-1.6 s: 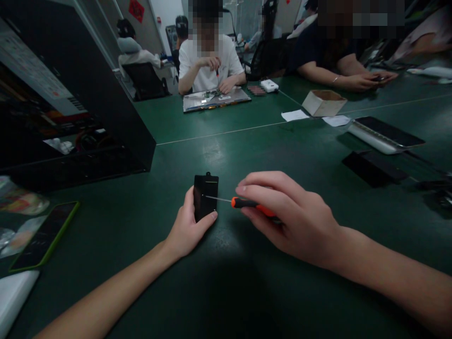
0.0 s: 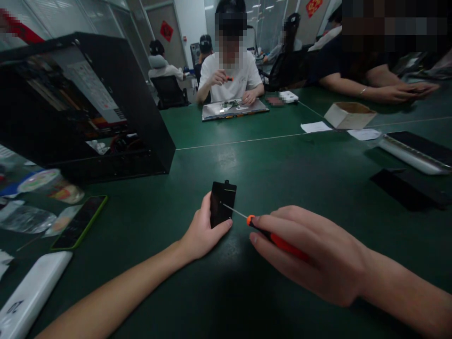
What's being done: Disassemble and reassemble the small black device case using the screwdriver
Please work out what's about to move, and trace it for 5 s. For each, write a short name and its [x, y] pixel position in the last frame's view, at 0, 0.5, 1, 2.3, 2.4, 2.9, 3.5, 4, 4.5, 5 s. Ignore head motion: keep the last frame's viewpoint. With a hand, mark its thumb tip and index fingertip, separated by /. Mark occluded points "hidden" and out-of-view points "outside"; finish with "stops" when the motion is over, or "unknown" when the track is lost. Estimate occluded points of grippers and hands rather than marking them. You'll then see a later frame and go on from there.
orange and black screwdriver: [265, 231] [259, 209] [265, 212] [268, 235] [268, 234] [255, 236] [264, 225] [262, 225] [262, 224] [265, 221]
flat black case cover: [222, 203] [226, 209] [230, 215] [222, 232] [223, 231] [225, 236] stops
black case body with green circuit board: [222, 205] [228, 212] [232, 218] [224, 235] [225, 234] [227, 239] stops
left hand: [232, 219]/[221, 190] [231, 219]/[222, 189] [239, 233]/[227, 195] [241, 255]/[228, 225] [242, 256]/[227, 226] [244, 257]/[228, 229] [240, 249]/[230, 230] [239, 247]/[231, 232] [241, 250]/[232, 230] [239, 245]/[230, 230]
right hand: [264, 243]/[255, 246] [266, 220]/[262, 219] [268, 214]/[263, 215] [267, 238]/[271, 238] [267, 238]/[270, 238] [252, 244]/[255, 245] [258, 234]/[266, 234] [253, 236]/[266, 234] [251, 237]/[267, 236] [255, 230]/[271, 229]

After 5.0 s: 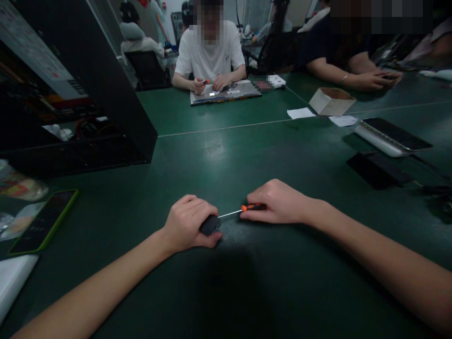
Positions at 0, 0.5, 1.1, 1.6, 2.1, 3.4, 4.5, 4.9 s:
orange and black screwdriver: [250, 207] [250, 202] [244, 205] [255, 204] [256, 208] [248, 214] [246, 217] [249, 209]
flat black case cover: [208, 224] [208, 212] [210, 214] [212, 218] [214, 224] [222, 238] [221, 233] [220, 218]
black case body with green circuit board: [210, 227] [208, 216] [211, 218] [212, 222] [214, 228] [222, 242] [221, 237] [220, 223]
left hand: [224, 233]/[216, 219] [218, 233]/[212, 201] [220, 231]/[216, 205] [221, 237]/[218, 209] [220, 245]/[221, 215] [228, 263]/[228, 227] [225, 262]/[229, 218] [223, 231]/[226, 209]
right hand: [240, 217]/[256, 214] [240, 212]/[255, 209] [237, 214]/[252, 211] [244, 216]/[260, 212] [249, 216]/[263, 211] [238, 229]/[252, 213] [234, 227]/[251, 215] [238, 217]/[254, 210]

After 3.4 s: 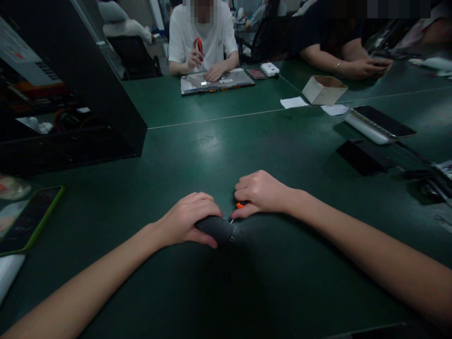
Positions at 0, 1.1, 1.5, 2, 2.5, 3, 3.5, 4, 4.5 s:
orange and black screwdriver: [241, 204] [239, 207] [241, 199] [237, 206] [251, 195] [264, 189] [267, 183] [251, 196] [249, 210]
flat black case cover: [215, 228] [213, 224] [213, 209] [213, 206] [211, 197] [212, 199] stops
black case body with green circuit board: [215, 232] [214, 227] [213, 214] [214, 212] [213, 203] [213, 205] stops
left hand: [221, 251]/[221, 218] [217, 251]/[221, 208] [216, 222]/[218, 200] [217, 219]/[218, 198] [215, 210]/[215, 189] [215, 208]/[215, 189] [214, 208]/[214, 189] [215, 210]/[215, 189] [217, 213]/[216, 191]
right hand: [230, 219]/[245, 203] [227, 217]/[244, 205] [230, 207]/[246, 200] [227, 214]/[242, 206] [236, 203]/[254, 200] [251, 193]/[271, 191] [254, 185]/[273, 187] [238, 199]/[255, 203] [239, 215]/[252, 221]

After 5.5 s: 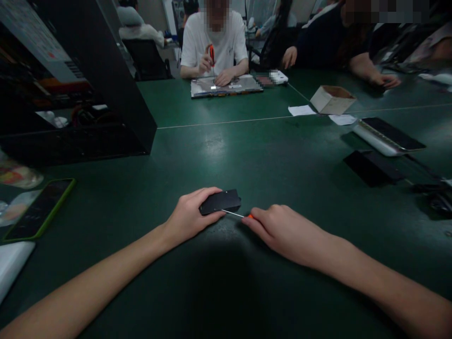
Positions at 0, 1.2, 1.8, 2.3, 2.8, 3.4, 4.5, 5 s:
orange and black screwdriver: [251, 218] [265, 208] [258, 214] [269, 204] [252, 207] [257, 203] [249, 203] [249, 203]
flat black case cover: [220, 202] [219, 197] [222, 202] [220, 201] [221, 202] [213, 200] [212, 192] [211, 193]
left hand: [222, 212]/[222, 192] [211, 212]/[224, 187] [221, 214]/[228, 189] [219, 212]/[226, 189] [220, 214]/[226, 190] [212, 210]/[217, 195] [212, 191]/[212, 190] [205, 190]/[204, 193]
right hand: [242, 220]/[253, 229] [250, 212]/[264, 219] [248, 219]/[261, 220] [259, 208]/[273, 212] [243, 215]/[249, 210] [249, 209]/[255, 204] unknown

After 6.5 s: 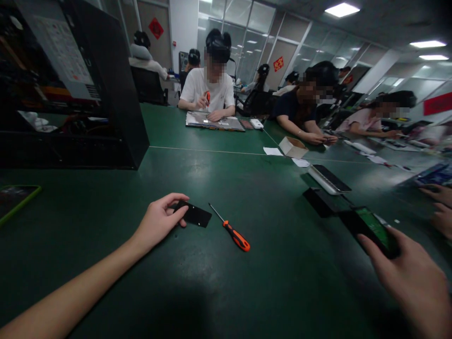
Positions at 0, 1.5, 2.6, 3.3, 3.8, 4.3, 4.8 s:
flat black case cover: [193, 215] [354, 234] hidden hidden hidden hidden hidden
left hand: [190, 208]/[189, 201] [215, 250]/[218, 257] [216, 252]/[219, 259] [215, 254]/[219, 261] [214, 255]/[217, 263] stops
right hand: [361, 232]/[371, 222] [357, 228]/[358, 221] [351, 218]/[347, 223] [346, 218]/[343, 220] [341, 216]/[339, 221] [342, 219]/[345, 222] [336, 216]/[342, 223]

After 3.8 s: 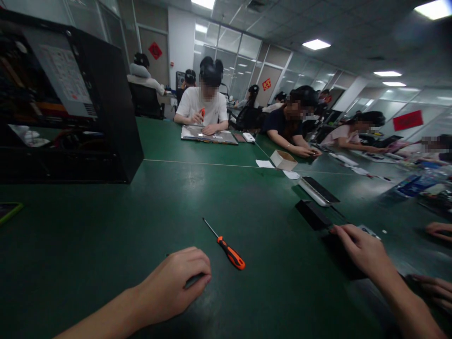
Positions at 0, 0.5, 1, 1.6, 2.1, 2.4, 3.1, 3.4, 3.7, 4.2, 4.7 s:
orange and black screwdriver: [225, 247] [225, 247] [225, 247] [225, 247] [225, 247] [225, 247] [233, 234] [235, 232] [235, 234] [232, 236] [237, 232]
closed black device case: [314, 214] [314, 214] [314, 214] [301, 211] [209, 251] [207, 259] [205, 257] [205, 257] [208, 255] [211, 248] [211, 249]
left hand: [208, 276]/[211, 286] [208, 277]/[209, 288] [208, 277]/[210, 288] [207, 277]/[209, 288] [202, 261]/[203, 230] [207, 268]/[210, 249] [203, 265]/[207, 245] [203, 263]/[210, 244] [193, 263]/[214, 258] [202, 280]/[222, 264] [204, 280]/[222, 262]
right hand: [332, 229]/[331, 234] [333, 232]/[336, 235] [327, 229]/[334, 235] [303, 211]/[310, 213] [218, 268]/[223, 258] [214, 279]/[215, 256] [237, 237]/[235, 232] [239, 238]/[239, 228] [240, 239]/[239, 231] [235, 244]/[232, 233] [238, 240]/[236, 228]

